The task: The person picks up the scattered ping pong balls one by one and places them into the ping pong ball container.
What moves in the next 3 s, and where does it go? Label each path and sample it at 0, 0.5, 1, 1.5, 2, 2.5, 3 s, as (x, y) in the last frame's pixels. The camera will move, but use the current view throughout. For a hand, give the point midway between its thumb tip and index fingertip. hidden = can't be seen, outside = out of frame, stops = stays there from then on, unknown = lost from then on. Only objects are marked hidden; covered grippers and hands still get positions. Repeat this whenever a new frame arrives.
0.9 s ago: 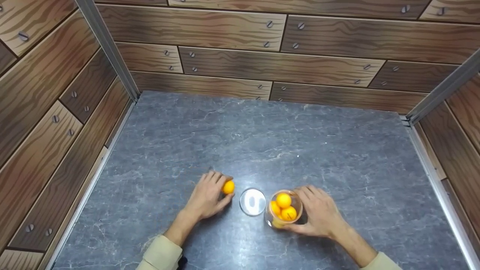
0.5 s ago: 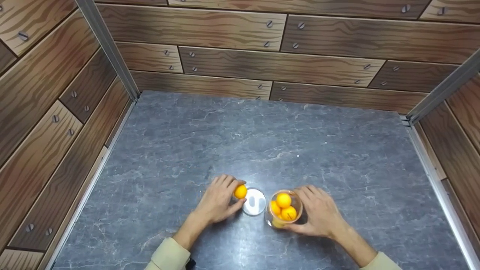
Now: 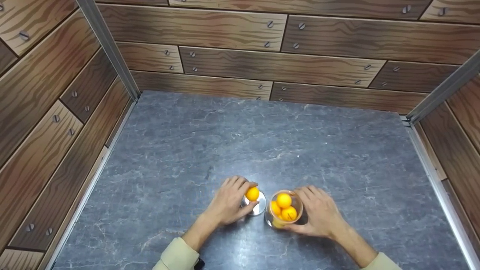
orange ping pong ball: (252, 194) (260, 194) (267, 195) (272, 197) (283, 200) (286, 203) (279, 208)
left hand: (264, 195) (271, 195) (278, 197) (283, 198) (293, 202) stops

